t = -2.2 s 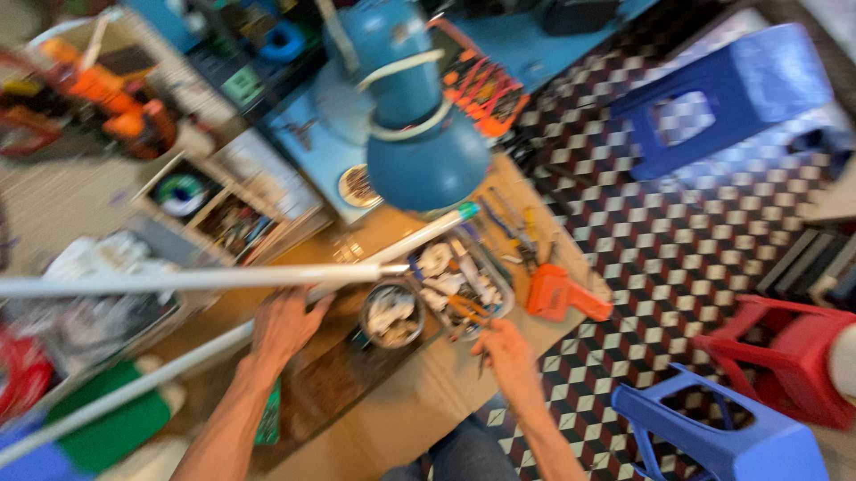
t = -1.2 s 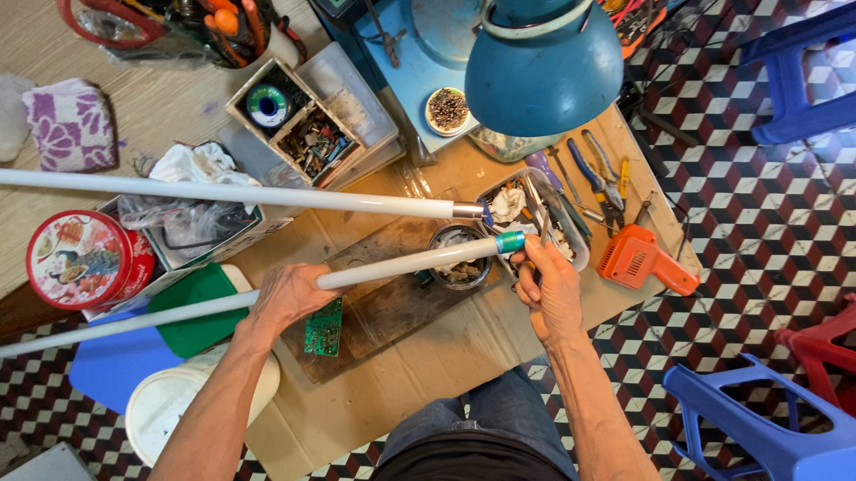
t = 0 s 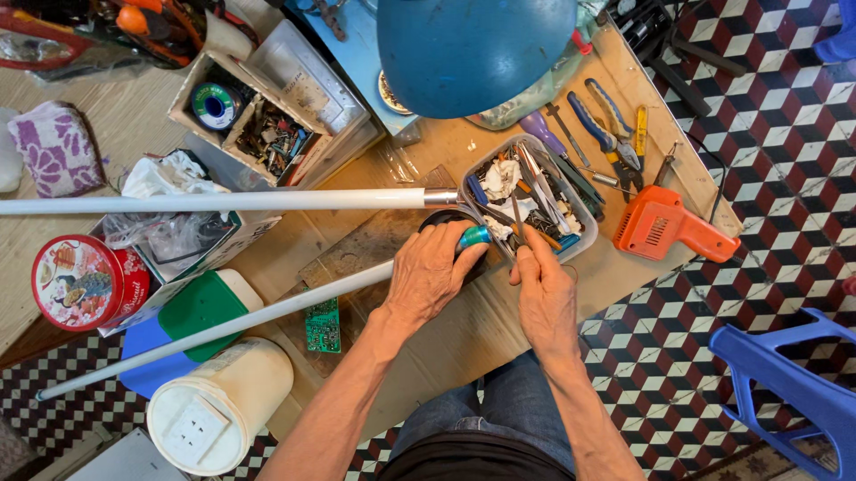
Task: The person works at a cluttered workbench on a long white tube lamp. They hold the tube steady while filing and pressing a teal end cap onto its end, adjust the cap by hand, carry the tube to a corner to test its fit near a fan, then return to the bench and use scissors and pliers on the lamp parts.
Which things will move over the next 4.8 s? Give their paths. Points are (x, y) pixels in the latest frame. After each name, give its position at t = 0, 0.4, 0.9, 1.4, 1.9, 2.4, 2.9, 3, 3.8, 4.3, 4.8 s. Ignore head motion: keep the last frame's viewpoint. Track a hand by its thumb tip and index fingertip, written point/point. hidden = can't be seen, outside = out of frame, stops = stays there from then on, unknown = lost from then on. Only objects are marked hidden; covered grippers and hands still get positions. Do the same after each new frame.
white tube lamp with teal end cap: (274, 311) (275, 313) (258, 324) (252, 331) (251, 338) (254, 339) (254, 335) (253, 338) (250, 333) (254, 335) (257, 332)
thin metal hand file: (519, 227) (487, 239) (480, 232) (493, 247) (494, 246) (490, 235) (491, 231) (489, 229) (490, 231) (490, 234) (485, 235)
right hand: (523, 251)/(523, 225) (493, 268)/(497, 235) (491, 280)/(490, 246) (498, 281)/(498, 249) (499, 278)/(500, 248) (499, 276)/(500, 246) (501, 276)/(499, 243) (500, 274)/(500, 241) (503, 276)/(501, 243) (502, 275)/(498, 244) (499, 282)/(495, 251)

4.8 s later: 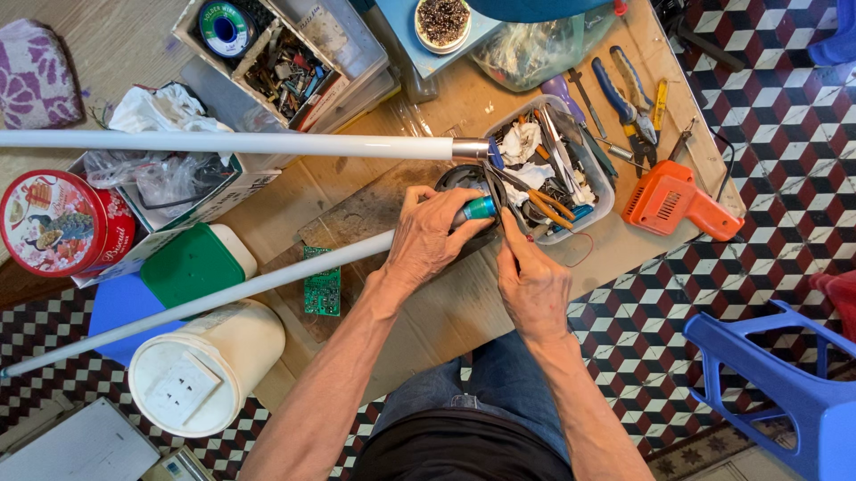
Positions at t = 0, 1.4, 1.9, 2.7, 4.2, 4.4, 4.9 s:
thin metal hand file: (498, 200) (495, 202) (504, 226) (511, 195) (507, 221) (503, 207) (500, 204)
right hand: (508, 249)/(507, 217) (502, 241)/(503, 210) (505, 251)/(508, 216) (513, 230)/(521, 196) (511, 253)/(514, 220) (508, 249)/(511, 216) (506, 249)/(509, 215)

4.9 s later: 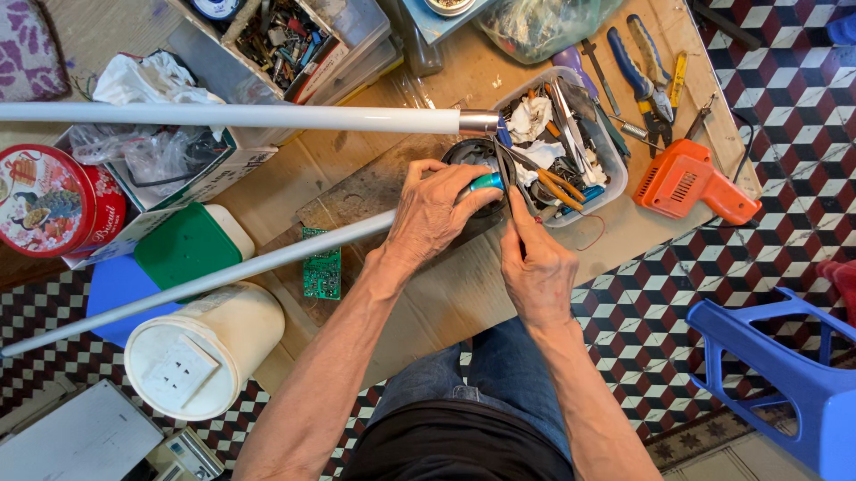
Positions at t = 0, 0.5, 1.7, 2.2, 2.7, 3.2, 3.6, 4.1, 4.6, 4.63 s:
thin metal hand file: (507, 184) (512, 201) (506, 181) (507, 181) (509, 178) (551, 189) (536, 194) (526, 205) (516, 206) (513, 201)
right hand: (512, 232)/(516, 196) (515, 232)/(517, 196) (512, 223)/(516, 189) (514, 223)/(517, 188) (518, 224)/(520, 187) (548, 226)/(540, 208) (532, 243)/(548, 202) (528, 247)/(535, 208) (523, 240)/(524, 203) (523, 240)/(524, 204)

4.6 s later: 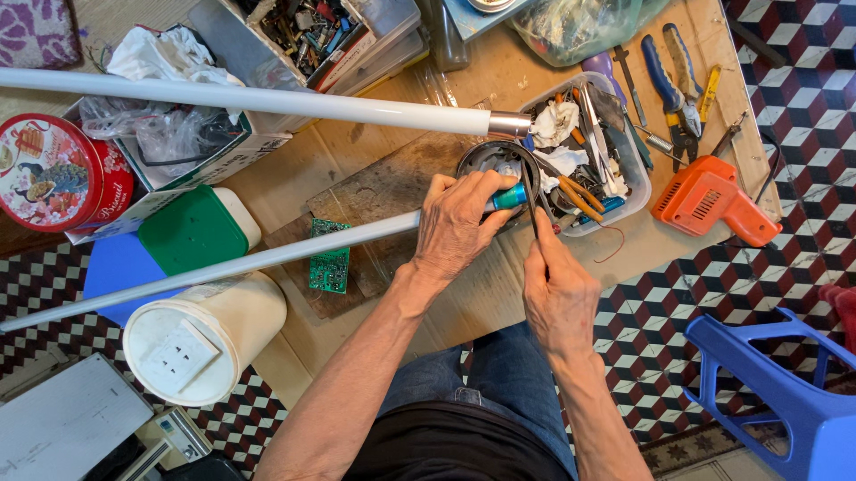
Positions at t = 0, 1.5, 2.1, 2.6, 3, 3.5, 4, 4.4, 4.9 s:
thin metal hand file: (531, 207) (549, 204) (538, 201) (540, 189) (534, 191) (536, 173) (545, 175) (538, 174) (551, 182)
right hand: (538, 248)/(542, 211) (546, 249)/(557, 213) (534, 239)/(547, 202) (543, 228)/(552, 192) (536, 227)/(545, 190) (540, 214)/(551, 178) (544, 219)/(554, 184) (540, 215)/(549, 180) (551, 221)/(560, 188)

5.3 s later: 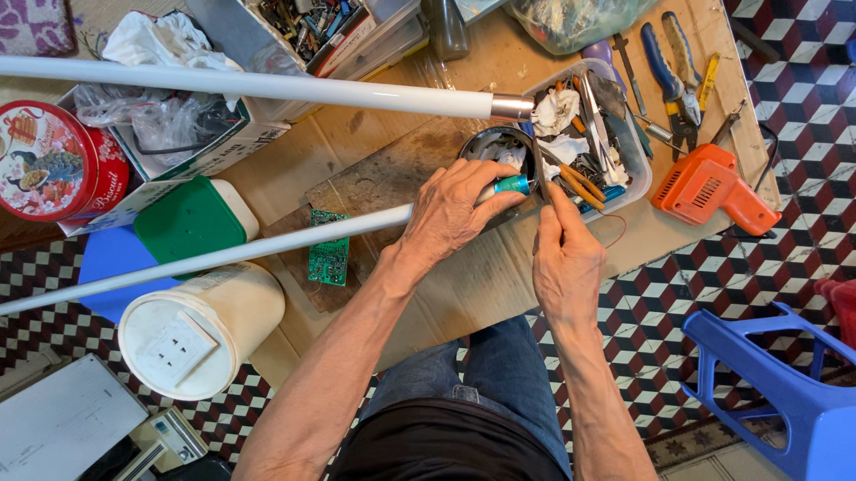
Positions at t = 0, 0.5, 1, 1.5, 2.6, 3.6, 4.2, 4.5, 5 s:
thin metal hand file: (542, 179) (550, 189) (549, 204) (540, 211) (539, 183) (538, 165) (542, 210) (548, 171) (545, 175)
right hand: (547, 215)/(552, 187) (554, 227)/(559, 195) (553, 241)/(562, 208) (543, 242)/(551, 208) (543, 219)/(547, 185) (539, 208)/(548, 171) (544, 244)/(552, 210) (546, 212)/(556, 179) (544, 214)/(556, 179)

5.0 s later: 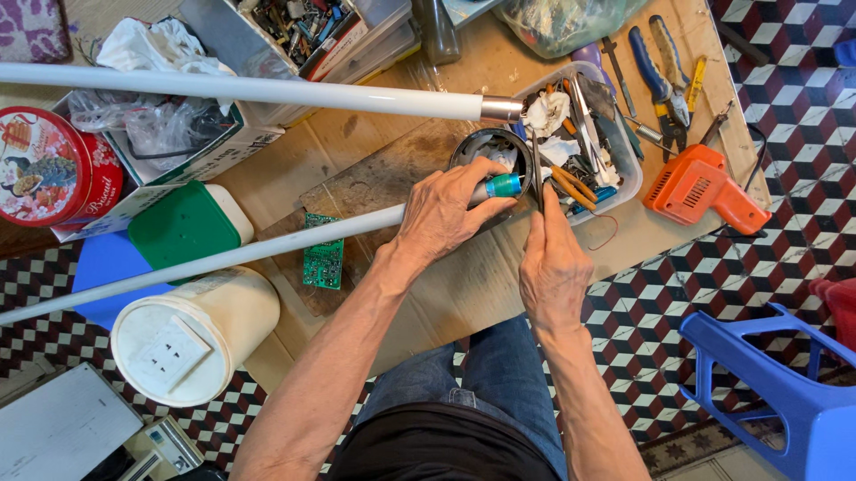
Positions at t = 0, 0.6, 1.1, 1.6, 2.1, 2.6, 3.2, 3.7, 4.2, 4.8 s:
thin metal hand file: (538, 176) (525, 191) (526, 193) (524, 190) (534, 196) (527, 209) (522, 211) (517, 211) (517, 208) (521, 215)
left hand: (511, 204)/(500, 175) (511, 208)/(504, 179) (513, 209)/(504, 183) (511, 207)/(502, 175) (501, 210)/(490, 180) (503, 220)/(500, 184) stops
right hand: (537, 215)/(548, 180) (528, 229)/(533, 195) (527, 230)/(535, 198) (525, 225)/(532, 193) (535, 233)/(545, 199) (526, 242)/(535, 209) (525, 247)/(533, 215) stops

